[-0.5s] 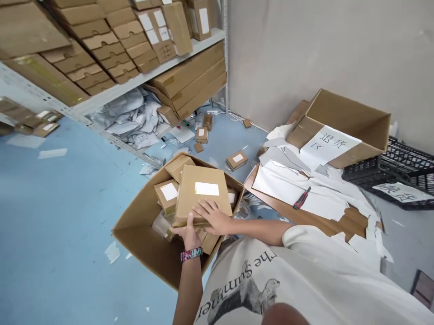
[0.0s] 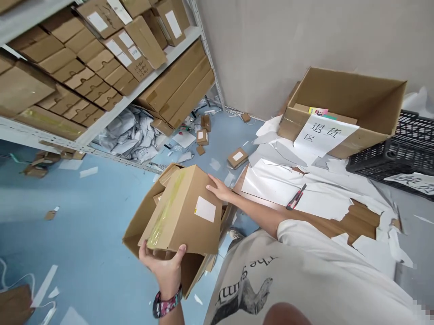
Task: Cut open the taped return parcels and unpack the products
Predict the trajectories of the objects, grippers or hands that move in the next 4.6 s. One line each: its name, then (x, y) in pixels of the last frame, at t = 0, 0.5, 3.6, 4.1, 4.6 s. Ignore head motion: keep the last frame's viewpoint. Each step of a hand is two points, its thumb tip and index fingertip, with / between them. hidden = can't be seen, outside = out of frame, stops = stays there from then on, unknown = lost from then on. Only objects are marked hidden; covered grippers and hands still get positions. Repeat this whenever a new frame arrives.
long cardboard parcel with yellow tape: (183, 212) (259, 174) (301, 163) (310, 159) (310, 159)
plain cardboard parcel with clear tape: (139, 247) (139, 247) (271, 145) stops
left hand: (185, 243)/(149, 240) (263, 205)/(236, 180) (274, 157)/(266, 151) (259, 181)/(250, 177) (287, 206)/(287, 202)

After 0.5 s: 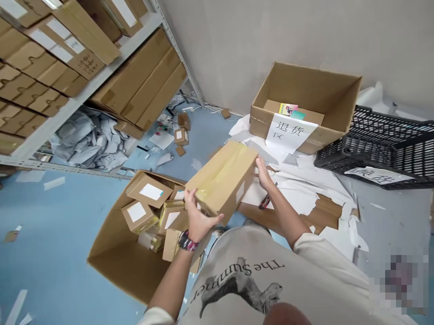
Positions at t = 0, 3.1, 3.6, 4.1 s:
long cardboard parcel with yellow tape: (222, 181) (267, 163) stops
plain cardboard parcel with clear tape: (178, 246) (240, 147) stops
left hand: (223, 215)/(195, 190) (241, 160)/(235, 152) (229, 184)/(222, 179) (260, 206)/(260, 202)

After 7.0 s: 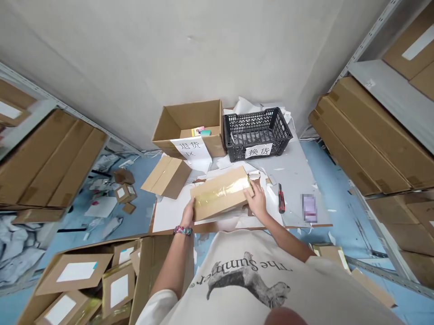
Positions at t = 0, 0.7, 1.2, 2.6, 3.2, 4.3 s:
long cardboard parcel with yellow tape: (221, 193) (232, 196) (230, 199) (220, 186) (233, 188) (231, 187)
left hand: (193, 192)/(198, 194) (213, 208)/(210, 200) (197, 210)/(205, 208) (204, 218)/(202, 204) (202, 195)/(209, 194) (205, 195)/(205, 192)
right hand: (246, 188)/(248, 179) (255, 197)/(255, 186) (265, 196)/(259, 193) (259, 189)/(252, 179) (263, 186)/(256, 186) (279, 202)/(284, 199)

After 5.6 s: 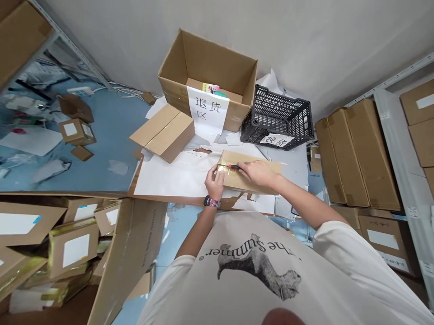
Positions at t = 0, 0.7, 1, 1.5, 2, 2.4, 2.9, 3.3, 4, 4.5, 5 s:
long cardboard parcel with yellow tape: (249, 172) (249, 171) (248, 172) (247, 173) (243, 172) (253, 168) (252, 168) (249, 168) (251, 172) (259, 172) (250, 173)
red and black utility knife: (234, 167) (244, 168) (260, 174) (288, 182) (282, 181) (284, 175) (291, 183) (283, 184) (294, 180) (257, 168) (215, 174)
left hand: (222, 171)/(217, 165) (219, 171)/(214, 169) (218, 172)/(214, 169) (217, 172)/(213, 168) (217, 171)/(211, 164) (235, 169)/(231, 158) (262, 173)/(264, 162) (262, 170)/(263, 161) (263, 179)/(269, 171) (248, 181)/(247, 169) (212, 181)/(210, 170)
right hand: (240, 170)/(241, 169) (251, 172)/(246, 171) (268, 176)/(265, 177) (292, 185)/(289, 183) (282, 184)/(278, 183) (283, 185)/(279, 181) (290, 192)/(285, 182) (282, 191)/(281, 181) (297, 181)/(287, 178) (253, 179)/(249, 165) (236, 169)/(235, 158)

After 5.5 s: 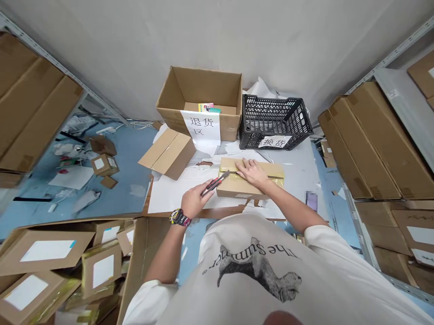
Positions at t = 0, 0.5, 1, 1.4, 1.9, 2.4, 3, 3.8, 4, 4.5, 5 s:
red and black utility knife: (214, 184) (206, 188) (211, 179) (201, 173) (195, 175) (258, 177) (303, 184) (295, 183) (290, 192) (290, 180) (202, 182)
left hand: (213, 190)/(213, 179) (201, 193)/(204, 181) (209, 185)/(210, 174) (199, 180)/(199, 170) (197, 181)/(193, 177) (258, 193)/(254, 179) (273, 198)/(270, 181) (275, 198)/(268, 182) (274, 196)/(269, 179) (280, 199)/(277, 177) (202, 187)/(202, 183)
right hand: (238, 172)/(236, 163) (239, 173)/(237, 163) (242, 177)/(229, 165) (245, 172)/(238, 166) (255, 176)/(254, 170) (253, 184)/(251, 175) (305, 186)/(294, 186) (297, 187)/(289, 187) (296, 193)/(285, 194) (290, 186)/(286, 175) (231, 185)/(231, 173)

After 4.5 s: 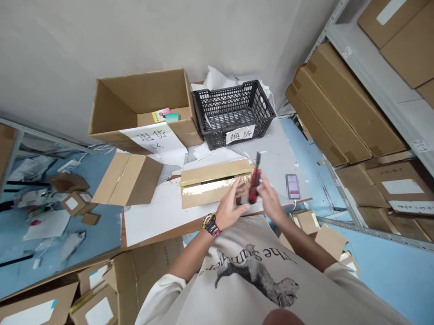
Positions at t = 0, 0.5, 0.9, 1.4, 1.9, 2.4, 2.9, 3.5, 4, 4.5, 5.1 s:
long cardboard parcel with yellow tape: (216, 182) (219, 183) (221, 185) (222, 189) (221, 188) (219, 189) (218, 186) (217, 185) (218, 188) (216, 185) (217, 178)
red and black utility knife: (255, 180) (162, 209) (165, 207) (164, 205) (167, 203) (170, 207) (172, 220) (181, 208) (171, 217) (171, 217) hidden
left hand: (248, 204)/(241, 180) (163, 215)/(166, 207) (163, 210)/(170, 204) (168, 205)/(177, 200) (168, 205)/(178, 199) (170, 208)/(180, 201) (173, 219)/(184, 213) (180, 213)/(181, 209) (181, 200)/(178, 189) unknown
right hand: (257, 186)/(254, 173) (201, 198)/(199, 186) (202, 207)/(197, 190) (206, 212)/(199, 195) (207, 212)/(199, 196) (208, 212)/(201, 197) (206, 207)/(202, 194) (230, 192)/(230, 176) (244, 201)/(237, 197) (242, 178)/(242, 167) (249, 171)/(250, 161)

